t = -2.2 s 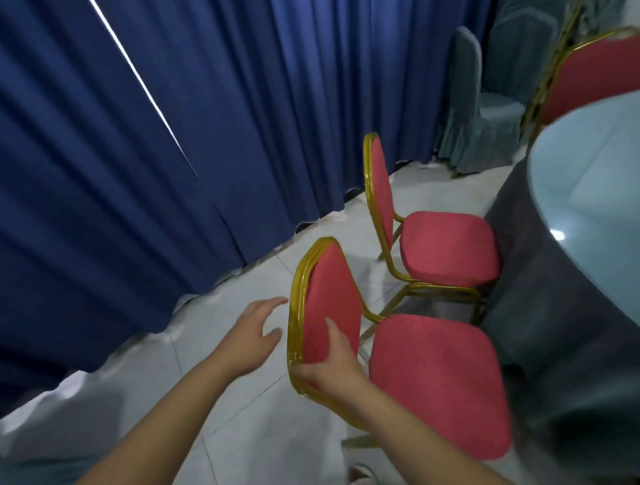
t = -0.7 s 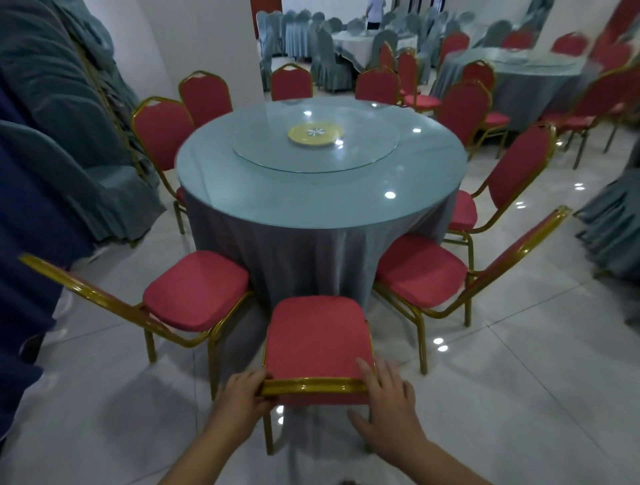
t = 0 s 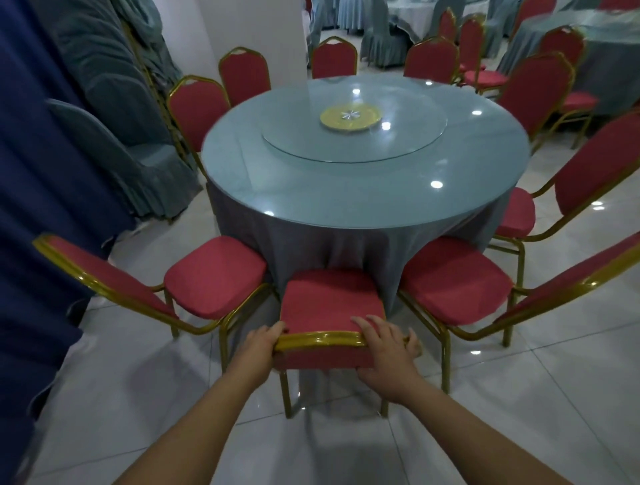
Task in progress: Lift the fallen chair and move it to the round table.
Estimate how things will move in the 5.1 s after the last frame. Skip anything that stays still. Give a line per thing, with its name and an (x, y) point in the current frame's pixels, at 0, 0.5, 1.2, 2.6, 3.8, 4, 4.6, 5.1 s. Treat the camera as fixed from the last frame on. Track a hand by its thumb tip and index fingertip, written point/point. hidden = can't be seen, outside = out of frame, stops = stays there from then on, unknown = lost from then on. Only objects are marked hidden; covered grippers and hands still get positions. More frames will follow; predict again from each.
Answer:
red chair with gold frame: (330, 325) (327, 307) (322, 327) stops
red chair with gold frame: (195, 288) (195, 288) (195, 288) (195, 269) (196, 253) (208, 247) stops
left hand: (274, 356)/(288, 338) (267, 335)/(279, 310) (55, 331)/(58, 291) (50, 228)/(54, 232) (72, 198)/(73, 202) (86, 190)/(88, 196) (80, 188)/(92, 187) (72, 177)/(89, 171)
right hand: (356, 370)/(353, 318) (345, 349)/(347, 303) (100, 324)/(110, 298) (65, 261)/(74, 259) (77, 230)/(87, 230) (92, 225)/(94, 224) (88, 227)/(88, 227) (53, 159)/(71, 159)

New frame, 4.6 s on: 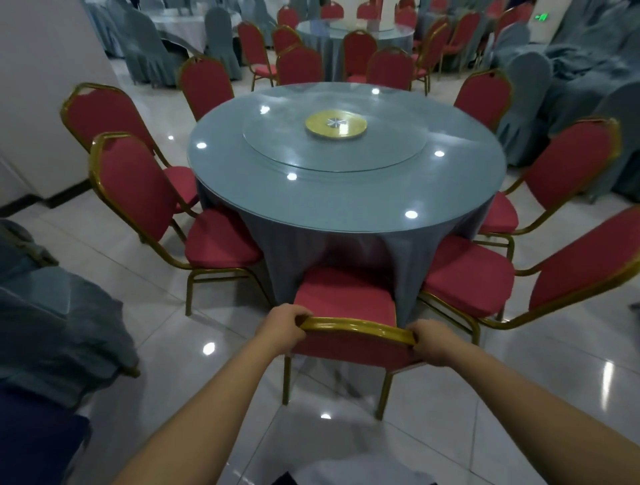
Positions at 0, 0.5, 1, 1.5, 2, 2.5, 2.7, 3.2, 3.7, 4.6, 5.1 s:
red chair with gold frame: (347, 315) (325, 324) stops
red chair with gold frame: (180, 215) (180, 215) (180, 215) (180, 215) (162, 208) (147, 206) (153, 216) (148, 222) (146, 230) (130, 188) (181, 245)
left hand: (299, 335)/(316, 318) (260, 336)/(265, 309) (127, 278)/(133, 265) (91, 204)/(78, 193) (95, 162)/(99, 169) (81, 178)/(87, 185) (77, 222)/(97, 218) (89, 207)/(110, 193) (89, 225)/(108, 220) (133, 181)/(138, 182) (99, 179)/(106, 185)
right hand: (416, 349)/(411, 350) (276, 314)/(280, 298) (185, 251)/(186, 248) (161, 220)/(160, 216) (130, 217)/(131, 211) (103, 211)/(106, 205) (100, 204)/(118, 201) (103, 222)/(104, 217) (136, 252)/(131, 236) (117, 189)/(138, 195) (99, 226)/(121, 228)

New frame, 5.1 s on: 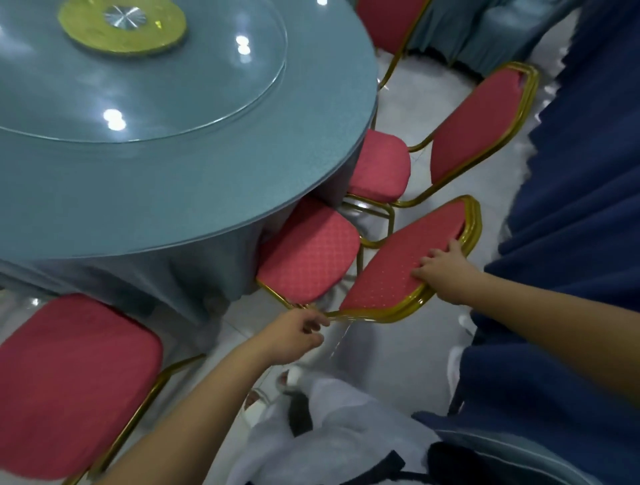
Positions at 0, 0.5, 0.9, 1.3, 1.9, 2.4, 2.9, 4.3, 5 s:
red chair with gold frame: (345, 265) (347, 286) (325, 282) stops
red chair with gold frame: (65, 385) (65, 385) (65, 385) (65, 385) (2, 416) outside outside outside outside
left hand: (319, 336)/(328, 323) (280, 341)/(287, 327) (214, 350)/(222, 335) outside unknown
right hand: (438, 286)/(417, 273) (434, 337)/(412, 327) (283, 310)/(276, 298) (52, 441)/(29, 423) unknown

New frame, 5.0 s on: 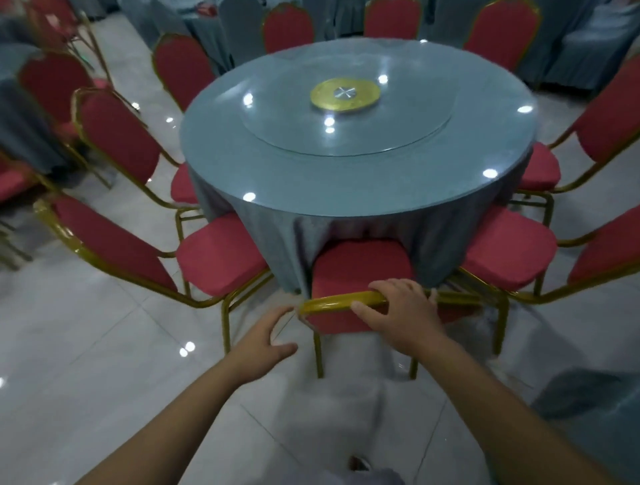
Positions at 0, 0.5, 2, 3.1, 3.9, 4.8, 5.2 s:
red chair with gold frame: (362, 288) (247, 285) hidden hidden hidden hidden hidden
red chair with gold frame: outside outside outside outside outside (6, 168) (6, 168)
left hand: (298, 344)/(295, 304) (88, 322)/(83, 304) outside outside outside outside outside
right hand: (352, 303)/(366, 284) (128, 308)/(136, 295) outside outside outside outside outside

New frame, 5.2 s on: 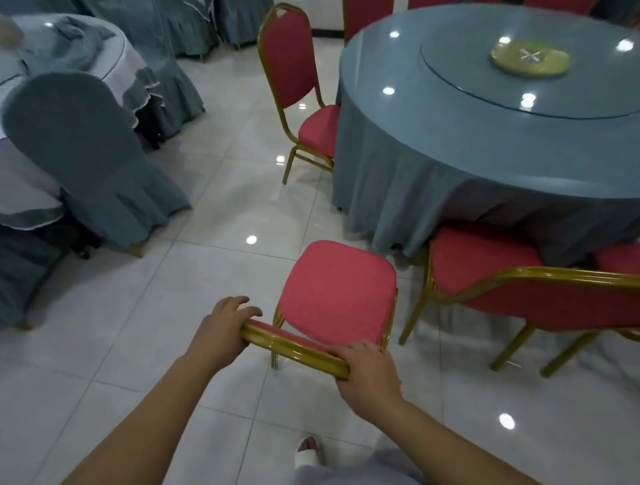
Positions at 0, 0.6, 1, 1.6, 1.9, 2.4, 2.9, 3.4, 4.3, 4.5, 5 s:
red chair with gold frame: (325, 310) (341, 244) (355, 215) (349, 203) (339, 196) (322, 163) stops
red chair with gold frame: (300, 92) (300, 92) (300, 92) (300, 92) (300, 92) (300, 92) (308, 81) (313, 93) (271, 97) (274, 96) (298, 93)
left hand: (249, 336)/(259, 310) (274, 212)/(284, 206) (295, 166)/(301, 165) (286, 148)/(292, 154) (277, 147)/(284, 149) (244, 102)/(251, 100) (230, 44)/(233, 41) (247, 32)/(251, 28) (233, 39)/(239, 40) (241, 42)/(243, 41) (272, 35)/(274, 37)
right hand: (337, 371)/(323, 346) (331, 243)/(327, 237) (339, 194)/(337, 191) (326, 180)/(329, 184) (306, 175)/(312, 175) (255, 90)/(255, 86) (255, 30)/(276, 34) (263, 38)/(276, 41) (215, 63)/(224, 58) (224, 54)/(227, 55) (255, 52)/(250, 47)

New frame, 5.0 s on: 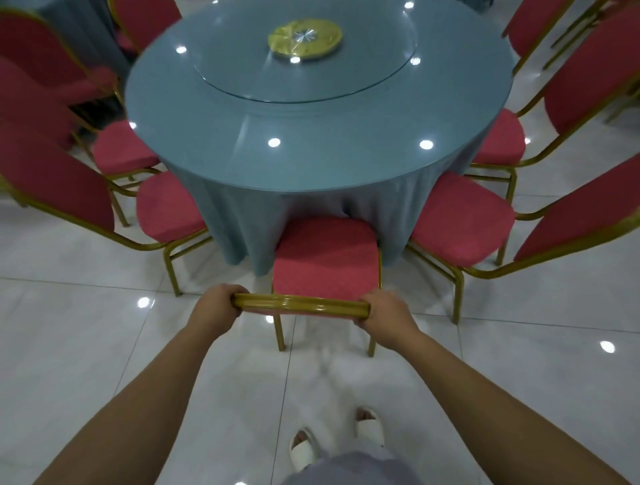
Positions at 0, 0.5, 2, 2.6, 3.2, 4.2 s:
red chair with gold frame: (320, 280) (314, 274) (238, 250) stops
red chair with gold frame: (142, 202) (142, 202) (76, 170) (37, 175) (5, 220) (51, 182)
left hand: (239, 307)/(250, 300) (228, 293)/(242, 288) outside outside outside (29, 190)/(31, 186)
right hand: (355, 317)/(360, 322) (332, 309)/(328, 306) outside/(13, 169) outside outside (68, 221)/(63, 216)

